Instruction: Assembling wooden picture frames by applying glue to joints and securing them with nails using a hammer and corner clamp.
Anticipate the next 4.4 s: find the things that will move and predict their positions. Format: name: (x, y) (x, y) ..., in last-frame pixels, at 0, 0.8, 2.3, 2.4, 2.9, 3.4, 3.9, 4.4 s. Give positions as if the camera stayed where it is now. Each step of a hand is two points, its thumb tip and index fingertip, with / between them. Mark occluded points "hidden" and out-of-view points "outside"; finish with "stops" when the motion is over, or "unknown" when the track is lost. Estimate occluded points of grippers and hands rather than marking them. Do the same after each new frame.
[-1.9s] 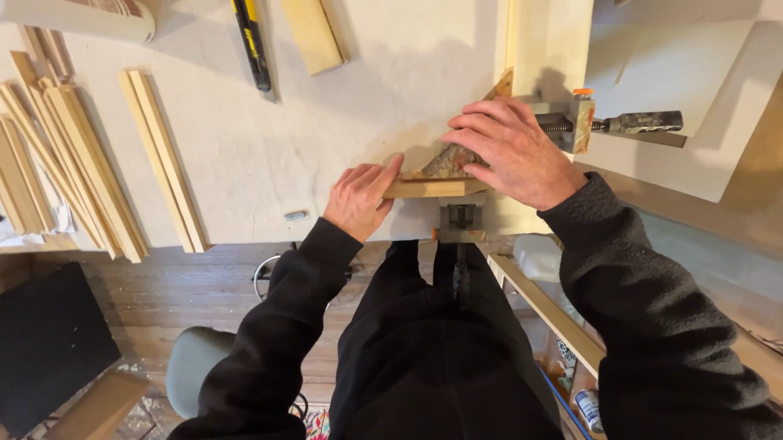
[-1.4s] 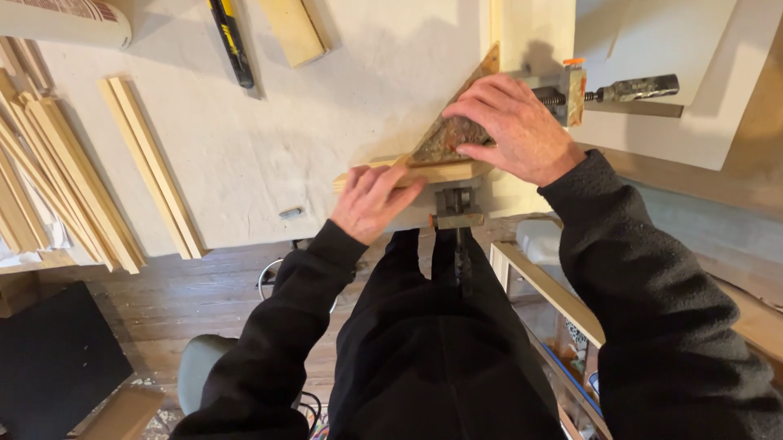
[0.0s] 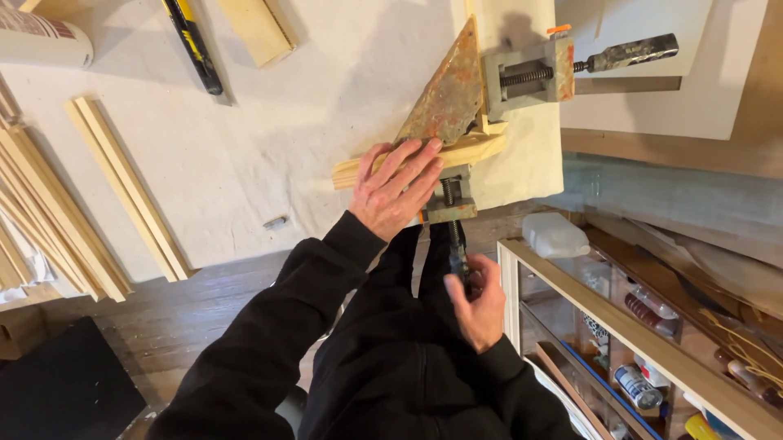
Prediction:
long thin wooden frame piece: (470, 15) (470, 15) (472, 9) (472, 2) outside stops
dark clamp screw handle: (636, 53) (636, 53) hidden hidden (634, 49) (637, 36) (631, 39) (639, 32)
left hand: (428, 179)/(435, 160) (433, 179)/(437, 160) (489, 159)/(501, 112) (488, 159)/(500, 112) (488, 158)/(498, 110) (487, 159)/(495, 113) (482, 156)/(492, 113) (480, 156)/(491, 114)
right hand: (461, 271)/(462, 258) (466, 270)/(452, 262) outside outside (647, 55)/(648, 27) (645, 52)/(644, 24) (632, 61)/(631, 37) (631, 20)/(632, 42)

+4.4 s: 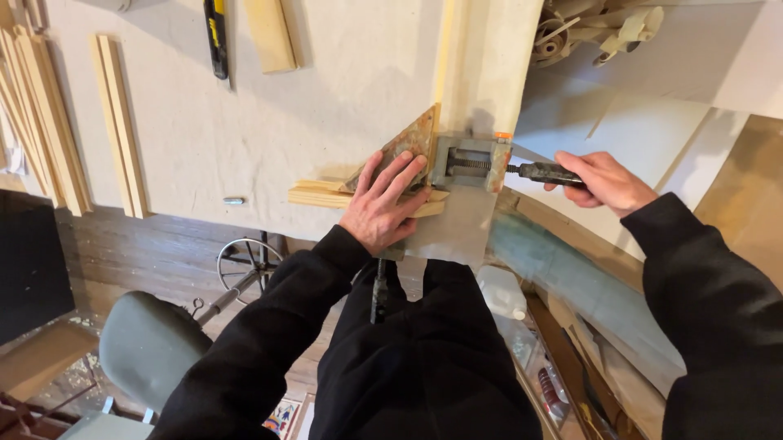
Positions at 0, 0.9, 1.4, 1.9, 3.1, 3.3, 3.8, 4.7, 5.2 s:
short mitered wooden frame piece: (360, 198) (329, 199) (415, 198) (362, 205) (367, 211) stops
dark clamp screw handle: (378, 299) (378, 299) (376, 292) hidden (411, 324) stops
left hand: (408, 222)/(425, 193) (392, 217)/(405, 184) (397, 208)/(414, 175) (322, 179)/(339, 154) (320, 190)/(340, 179) stops
right hand: (563, 158)/(562, 173) (506, 187)/(538, 161) (364, 284)/(372, 285) (353, 229)/(412, 218) (370, 236)/(411, 218) (372, 237)/(412, 218) (373, 240)/(413, 221) (374, 243)/(415, 224) (414, 226)/(446, 223)

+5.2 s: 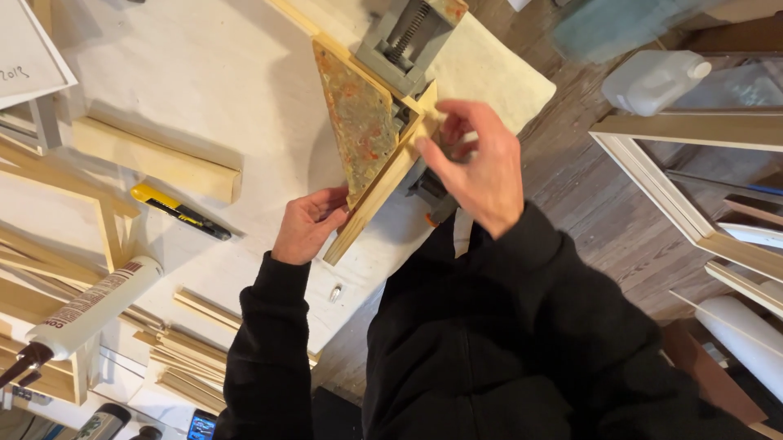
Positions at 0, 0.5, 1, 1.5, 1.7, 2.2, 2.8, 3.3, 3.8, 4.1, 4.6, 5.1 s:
short mitered wooden frame piece: (383, 186) (382, 185) (380, 184) (380, 183) (379, 183) (380, 188) (380, 207) stops
dark clamp screw handle: (497, 228) (497, 228) (497, 228) (505, 236) (505, 240) (496, 241) (503, 245) (488, 207) (501, 252) stops
dark clamp screw handle: outside outside outside outside outside outside outside outside outside (474, 1) stops
small gray strip of nails: (335, 293) (335, 293) (335, 293) (335, 293) (335, 293) (335, 293) (335, 293) (335, 293) (335, 293) (353, 296) (375, 357) (375, 357)
left hand: (346, 212)/(351, 187) (345, 212)/(349, 188) (342, 212)/(346, 189) (343, 214)/(347, 187) (341, 212)/(344, 187) (344, 215)/(347, 191) (383, 267)/(375, 266) (496, 188)/(505, 201) (398, 289)/(373, 292) (360, 298)/(349, 297) (380, 348)/(381, 335) (379, 351)/(385, 340)
right hand: (418, 148)/(437, 109) (450, 112)/(449, 95) (489, 204)/(500, 166) (510, 227)/(495, 226) (510, 224)/(496, 242) (473, 236)/(493, 228) (518, 79)/(505, 20) outside outside (400, 303)/(380, 292) (377, 366)/(359, 368) (382, 359)/(365, 363)

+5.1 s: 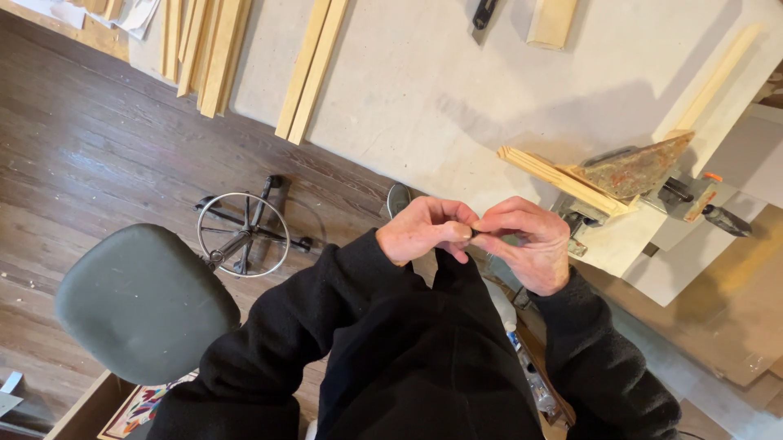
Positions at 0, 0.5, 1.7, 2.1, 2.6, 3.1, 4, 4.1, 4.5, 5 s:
small gray strip of nails: (471, 231) (418, 178) (403, 154) stops
single small nail: hidden (514, 216) (614, 266) (702, 302) (672, 299) hidden hidden hidden hidden hidden
wooden-handled hammer: hidden hidden hidden hidden hidden hidden hidden hidden (704, 253) (668, 266)
left hand: (467, 231)/(476, 233) (434, 181)/(436, 176) (617, 280)/(642, 273) (711, 307)/(728, 305) (571, 319)/(580, 320) (618, 232)/(624, 225) (636, 219)/(642, 214) (635, 220)/(640, 216) (624, 219)/(623, 219) (618, 212)/(620, 208)
right hand: (477, 240)/(480, 224) (521, 218)/(517, 222) (611, 266)/(603, 274) (696, 300)/(686, 303) (686, 297)/(675, 299) (649, 219)/(651, 211) unknown

